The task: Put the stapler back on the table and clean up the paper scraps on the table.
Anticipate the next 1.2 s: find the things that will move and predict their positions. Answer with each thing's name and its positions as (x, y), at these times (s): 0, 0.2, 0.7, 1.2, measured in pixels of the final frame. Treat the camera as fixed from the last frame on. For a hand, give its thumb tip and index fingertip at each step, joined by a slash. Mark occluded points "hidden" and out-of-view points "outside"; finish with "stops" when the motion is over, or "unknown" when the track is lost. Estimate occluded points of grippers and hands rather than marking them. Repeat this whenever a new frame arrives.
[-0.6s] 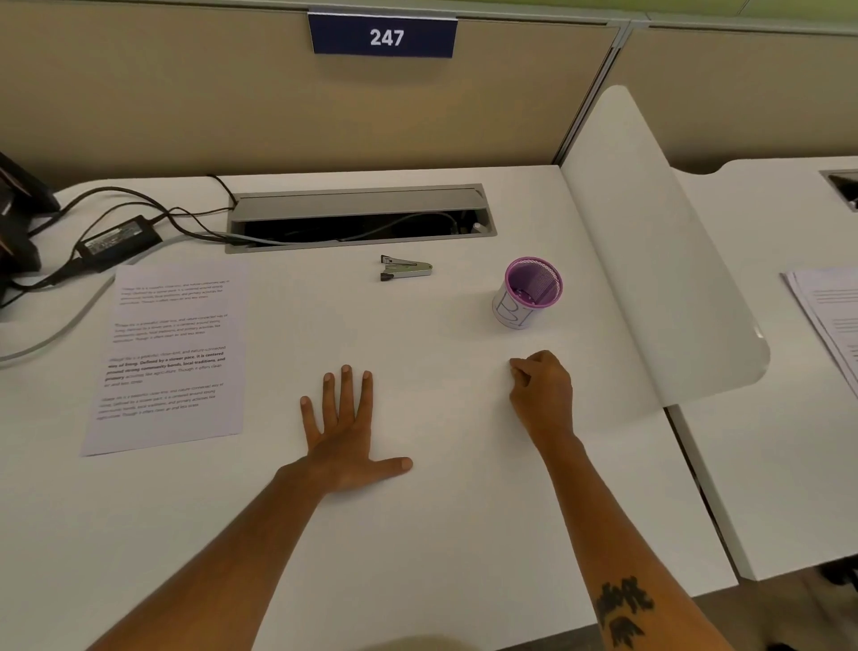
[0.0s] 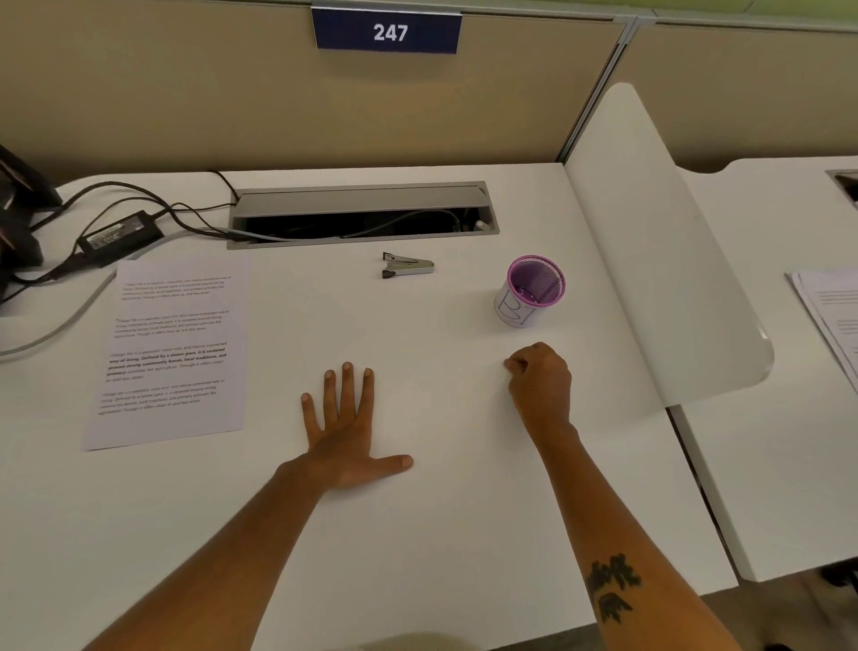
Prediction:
tiny paper scraps: (508, 361) (508, 360) (526, 346) (539, 270)
right hand: (515, 363)/(513, 365) (519, 369)/(512, 367) (545, 368)/(535, 366) (549, 269)/(546, 271)

